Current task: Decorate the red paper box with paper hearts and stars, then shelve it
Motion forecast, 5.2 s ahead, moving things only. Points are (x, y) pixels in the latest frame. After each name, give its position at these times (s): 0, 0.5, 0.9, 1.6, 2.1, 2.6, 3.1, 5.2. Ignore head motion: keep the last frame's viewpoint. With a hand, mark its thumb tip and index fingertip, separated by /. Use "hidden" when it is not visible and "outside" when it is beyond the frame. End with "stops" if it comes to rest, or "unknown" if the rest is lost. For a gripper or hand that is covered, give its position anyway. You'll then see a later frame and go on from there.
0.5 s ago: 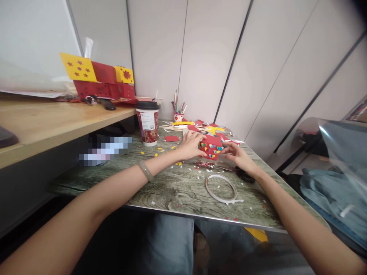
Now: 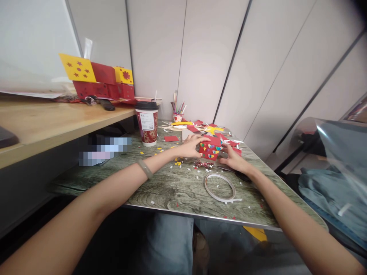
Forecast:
red paper box decorated with hearts and stars: (211, 148) (201, 147) (201, 147) (201, 147) (198, 145) (196, 144) stops
white tape roll: (220, 188) (220, 188) (220, 188) (220, 188) (220, 188) (220, 188) (212, 176) (220, 165)
left hand: (199, 156)/(209, 140) (184, 145)/(201, 138) (184, 144)/(202, 137) (199, 149)/(202, 134) (198, 143)/(199, 124) (168, 151)/(173, 154) (167, 198)/(179, 183) unknown
right hand: (218, 160)/(220, 145) (218, 159)/(216, 145) (219, 159)/(215, 147) (223, 157)/(218, 149) (224, 157)/(220, 150) (224, 169)/(220, 168) (219, 187)/(216, 187) (230, 161)/(226, 161)

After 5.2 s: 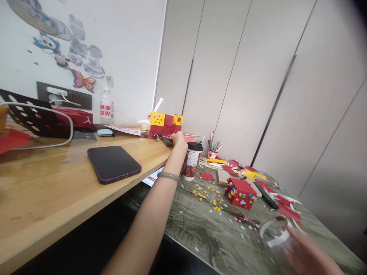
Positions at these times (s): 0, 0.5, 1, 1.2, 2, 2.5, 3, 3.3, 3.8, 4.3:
white tape roll: (274, 231) (279, 233) (281, 223) (275, 229) (281, 231) stops
red paper envelope with white semicircle: hidden hidden (184, 113) (209, 122) (264, 170) (267, 171) (263, 177) (265, 178) (236, 121) (161, 135)
right hand: (290, 231)/(282, 228) (288, 228)/(282, 227) (286, 234)/(283, 234) (280, 235)/(279, 238) (290, 197)/(285, 190) (292, 199)/(284, 193) (293, 206)/(288, 201) (295, 206)/(290, 202) (254, 141)/(259, 142) (176, 124)/(177, 129)

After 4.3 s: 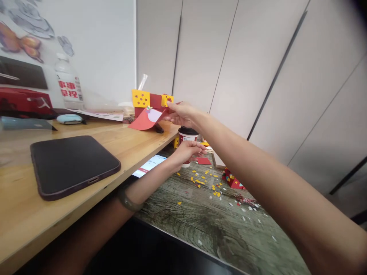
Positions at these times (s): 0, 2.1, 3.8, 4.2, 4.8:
red paper box decorated with hearts and stars: (234, 180) (250, 177) (247, 179) stops
red paper envelope with white semicircle: (148, 118) (156, 125) stops
left hand: (204, 150)/(206, 150) (217, 167)/(223, 165) (212, 179)/(212, 180) (211, 177)/(211, 179) unknown
right hand: (166, 103)/(167, 109) (256, 183)/(257, 162) (254, 186)/(253, 165) stops

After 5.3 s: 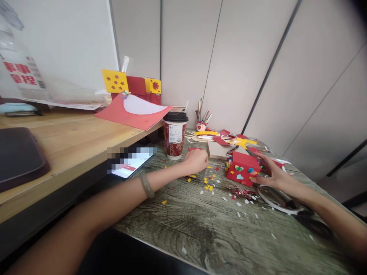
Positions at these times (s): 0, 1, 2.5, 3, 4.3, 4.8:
left hand: (205, 163)/(206, 165) (207, 155)/(209, 157) (221, 173)/(223, 173) (226, 182)/(226, 178) (200, 169)/(202, 170) (199, 163)/(203, 165)
right hand: (251, 176)/(251, 153) (251, 174)/(251, 153) (249, 180)/(249, 152) (266, 167)/(263, 151) (261, 173)/(256, 162) unknown

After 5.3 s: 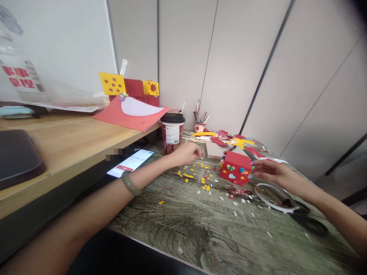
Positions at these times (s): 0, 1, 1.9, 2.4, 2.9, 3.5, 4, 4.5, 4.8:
dark green craft knife: (258, 160) (258, 160) (258, 160) (258, 160) (258, 160) (258, 160) (256, 161) (240, 157) (237, 159)
left hand: (194, 155)/(200, 157) (215, 178)/(210, 180) (212, 175)/(212, 179) (209, 167)/(210, 168) (232, 207)/(225, 179) (217, 167)/(214, 154) (219, 159)/(221, 149) (212, 162)/(220, 151) (213, 157)/(217, 151)
right hand: (254, 174)/(251, 167) (254, 174)/(251, 166) (254, 174)/(252, 165) (258, 172)/(252, 164) (288, 163)/(280, 156) (280, 165)/(275, 158) (261, 163)/(253, 164) (250, 167)/(241, 166) (254, 164)/(249, 164)

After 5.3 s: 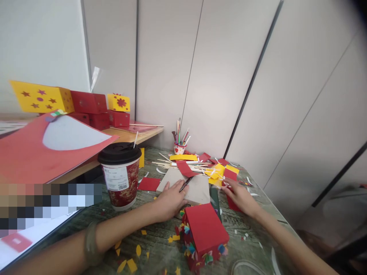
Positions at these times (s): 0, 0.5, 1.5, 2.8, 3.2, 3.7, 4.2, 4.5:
red paper box decorated with hearts and stars: (204, 235) (204, 235) (224, 270) outside outside outside outside outside
left hand: (185, 202)/(189, 188) (188, 194)/(192, 187) outside/(215, 212) outside/(192, 239) outside/(191, 239) outside/(187, 223) outside/(192, 247) outside/(189, 244)
right hand: (223, 186)/(222, 181) (220, 263)/(213, 196) (242, 264)/(232, 214) outside outside outside/(276, 273) outside outside

